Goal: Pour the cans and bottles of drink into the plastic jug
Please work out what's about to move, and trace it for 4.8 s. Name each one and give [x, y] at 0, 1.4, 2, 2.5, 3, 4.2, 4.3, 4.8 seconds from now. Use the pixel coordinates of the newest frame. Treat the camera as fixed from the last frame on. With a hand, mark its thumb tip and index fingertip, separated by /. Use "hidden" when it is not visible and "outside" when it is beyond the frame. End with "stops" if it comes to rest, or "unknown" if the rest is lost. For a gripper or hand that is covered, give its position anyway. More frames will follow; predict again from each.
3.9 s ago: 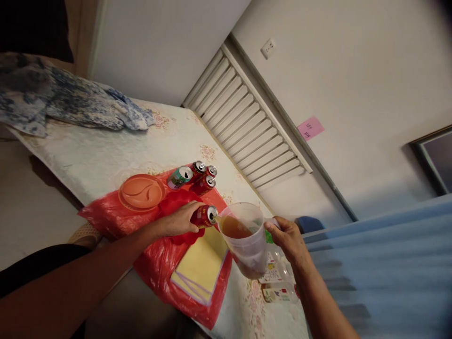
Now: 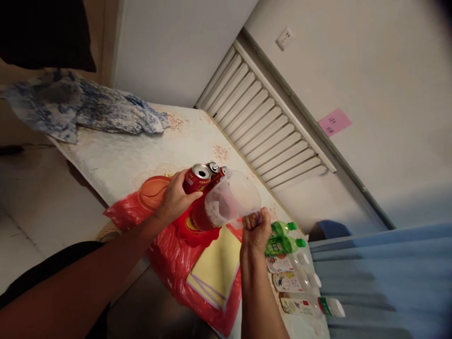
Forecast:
red drink can: [196, 179] [193, 192] [195, 195] [195, 196] [196, 197] [226, 254] [227, 252] [240, 256]
left hand: [200, 191]/[194, 170] [198, 204]/[192, 181] [197, 208]/[193, 185] [198, 209]/[194, 186] [198, 210]/[194, 188] [216, 274]/[230, 240] [218, 270]/[233, 239] [230, 267]/[242, 243]
right hand: [264, 206]/[262, 221] [251, 213]/[246, 226] [251, 213]/[245, 227] [250, 213]/[247, 227] [250, 213]/[247, 226] [262, 222]/[248, 218] [266, 233]/[254, 224] [238, 268]/[245, 246]

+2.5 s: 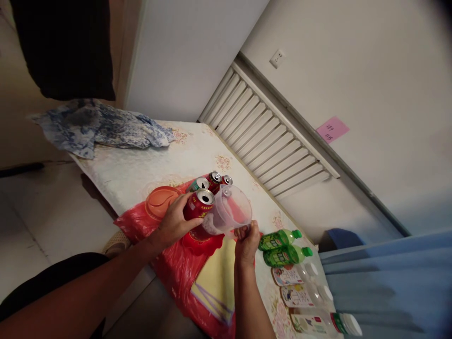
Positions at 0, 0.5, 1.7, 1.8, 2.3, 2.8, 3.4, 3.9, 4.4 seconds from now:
red drink can: [199, 204] [200, 205] [231, 262] [233, 260] [253, 265] [263, 268] [283, 261] [276, 258] [273, 251]
left hand: [201, 217]/[198, 195] [202, 217]/[198, 196] [221, 283]/[234, 247] [222, 278]/[236, 247] [234, 277]/[246, 251] [240, 278]/[246, 250] [239, 276]/[246, 263] stops
right hand: [253, 220]/[250, 234] [253, 220]/[250, 234] [264, 228]/[251, 225] [269, 240]/[257, 231] [243, 276]/[249, 254] [251, 278]/[258, 262] [274, 262]/[279, 260] [261, 266]/[267, 262] [260, 259]/[265, 255]

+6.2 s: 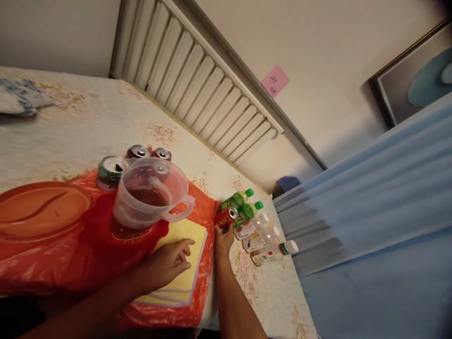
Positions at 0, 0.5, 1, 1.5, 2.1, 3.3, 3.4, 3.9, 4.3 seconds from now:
red drink can: [226, 218] [226, 218] [213, 222] stops
red drink can: [161, 154] [161, 154] [161, 154] [161, 154] [160, 159] [207, 221] [195, 248] [179, 262] [171, 270]
left hand: [186, 262]/[194, 246] [186, 262]/[194, 245] [185, 261]/[193, 247] [176, 277]/[185, 265] [165, 279]/[179, 264] [177, 275]/[185, 230] [177, 279]/[189, 229] [163, 295]/[183, 251] [151, 307]/[175, 256]
right hand: [217, 226]/[223, 220] [218, 226]/[223, 220] [222, 232]/[230, 228] [193, 185]/[195, 176] [169, 165]/[160, 146] [219, 228]/[207, 205] [206, 256]/[191, 228] [212, 209]/[208, 199] [187, 195]/[181, 217]

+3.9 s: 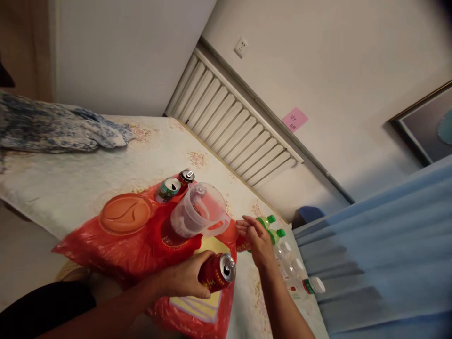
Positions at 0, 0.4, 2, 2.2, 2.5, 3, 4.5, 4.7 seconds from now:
clear plastic jug: [197, 212] [195, 213] hidden [244, 263] [244, 261] [243, 259] [246, 257] [246, 256]
red drink can: [218, 271] [211, 276] [200, 230] [201, 230] [200, 231] hidden [200, 231] [200, 230]
left hand: [205, 298]/[218, 263] [197, 305]/[213, 265] [195, 247]/[201, 221] stops
right hand: [247, 228]/[241, 219] [228, 213]/[220, 231] unknown

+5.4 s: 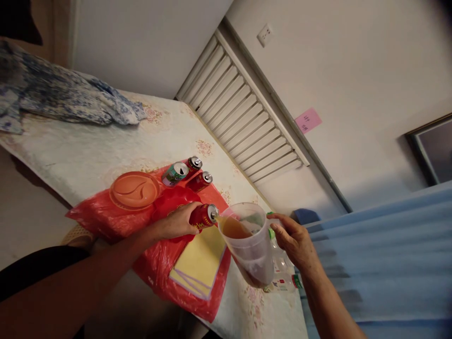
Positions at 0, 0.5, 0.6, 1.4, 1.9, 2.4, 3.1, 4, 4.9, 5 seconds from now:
clear plastic jug: [248, 244] [247, 243] [247, 244] [245, 244] [244, 241] [233, 209] [203, 200] [204, 201] [209, 203] [209, 203]
red drink can: [204, 216] [204, 216] [204, 216] [204, 216] [203, 215] [188, 188] [170, 178] [168, 195] [222, 286] [225, 290]
left hand: [197, 229]/[205, 210] [198, 229]/[205, 211] [198, 229]/[205, 212] [197, 230]/[205, 212] [199, 228]/[205, 209] [190, 201]/[186, 178] [175, 191]/[167, 169] [174, 209]/[167, 185] [224, 307]/[223, 266] [227, 315]/[228, 273]
right hand: [270, 223]/[265, 219] [269, 224]/[264, 220] [268, 223]/[264, 220] [266, 224]/[262, 221] [274, 227]/[270, 225] [275, 210]/[273, 225] [234, 207]/[231, 218] [234, 210]/[227, 221] [219, 312]/[222, 279] [221, 314]/[223, 282]

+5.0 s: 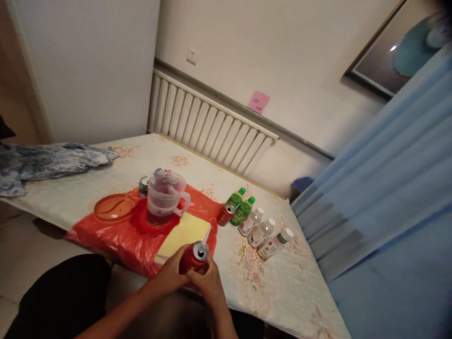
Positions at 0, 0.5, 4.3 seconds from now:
red drink can: [194, 258] [231, 246] [236, 224]
left hand: [196, 275]/[198, 246] [178, 239]/[178, 241] [174, 243]/[176, 243]
right hand: [189, 274]/[192, 253] [228, 251]/[232, 244] [232, 230]/[238, 227]

